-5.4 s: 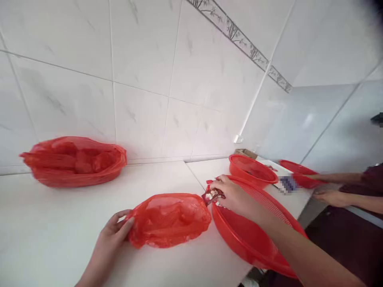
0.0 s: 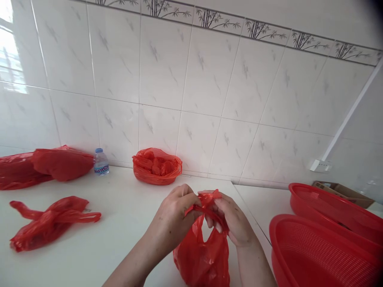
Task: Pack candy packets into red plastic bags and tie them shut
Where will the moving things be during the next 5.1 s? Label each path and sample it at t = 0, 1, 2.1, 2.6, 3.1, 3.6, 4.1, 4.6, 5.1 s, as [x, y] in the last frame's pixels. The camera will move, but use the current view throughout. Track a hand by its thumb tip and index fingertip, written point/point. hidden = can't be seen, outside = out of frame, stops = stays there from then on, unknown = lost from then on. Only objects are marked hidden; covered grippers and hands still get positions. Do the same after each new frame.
red plastic bag: [202, 254] [204, 252] [210, 260] [178, 255] [98, 219] [87, 216] stops
left hand: [195, 208]/[200, 216] [197, 213]/[200, 219] [207, 260]/[217, 221] [165, 235]/[179, 240] [114, 200]/[119, 186] [164, 190]/[167, 178] [167, 172]/[164, 165] [148, 170]/[152, 159] [164, 170]/[163, 164]
right hand: [214, 195]/[201, 203] [214, 205]/[204, 199] [217, 204]/[215, 206] [214, 207]/[213, 206] [214, 208]/[212, 207] stops

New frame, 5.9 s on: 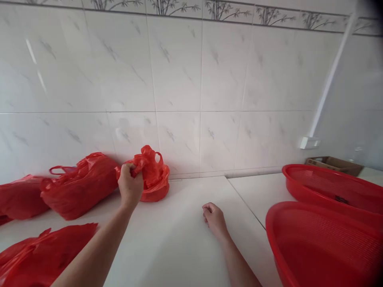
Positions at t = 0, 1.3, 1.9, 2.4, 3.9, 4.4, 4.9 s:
red plastic bag: [147, 166] [194, 216] [198, 211] [190, 231] [180, 230] [186, 238] [177, 256]
left hand: [139, 171]/[138, 167] [163, 220]/[171, 217] [174, 223]/[181, 220] [213, 286]/[218, 279] unknown
right hand: [205, 210]/[202, 210] [225, 202]/[225, 201] [225, 200]/[223, 202] [203, 230]/[199, 231] [191, 236]/[185, 238] [199, 237]/[200, 229] [192, 271]/[196, 242]

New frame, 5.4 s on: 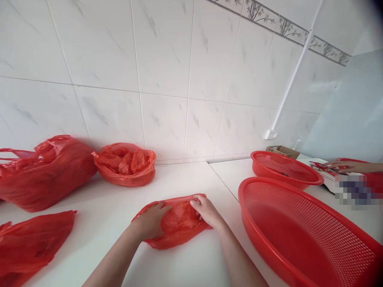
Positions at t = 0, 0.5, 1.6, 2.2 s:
red plastic bag: [175, 221] [174, 228] [167, 217] [167, 214]
left hand: [158, 232]/[172, 210] [168, 235]/[179, 214] [186, 240]/[191, 241] [188, 241]/[199, 234]
right hand: [192, 202]/[190, 201] [182, 230]/[181, 213] [182, 208]/[179, 207] [186, 204]/[181, 204]

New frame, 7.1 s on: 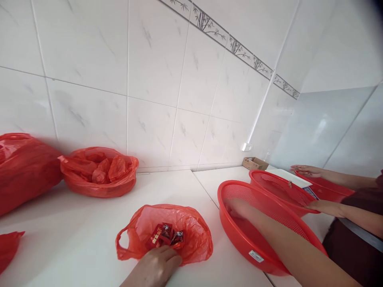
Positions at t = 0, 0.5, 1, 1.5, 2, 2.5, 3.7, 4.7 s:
red plastic bag: [166, 233] [168, 233] [167, 232] [167, 230] [167, 231] [158, 226] [171, 244] [177, 245]
handful of candy packets: hidden hidden [174, 226] [173, 235] [172, 233] hidden hidden hidden

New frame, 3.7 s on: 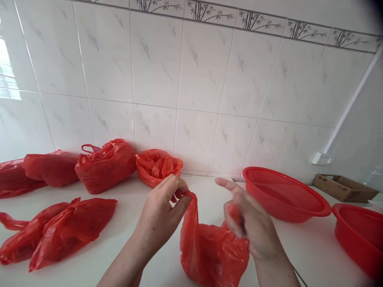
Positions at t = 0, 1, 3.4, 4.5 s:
red plastic bag: [211, 251] [218, 255] [133, 207] [48, 210]
left hand: [184, 195]/[184, 200] [205, 207]/[204, 215] [98, 209]/[129, 192] unknown
right hand: [233, 192]/[218, 184] [223, 209]/[213, 215] [226, 205]/[224, 206] [223, 206]/[222, 205]

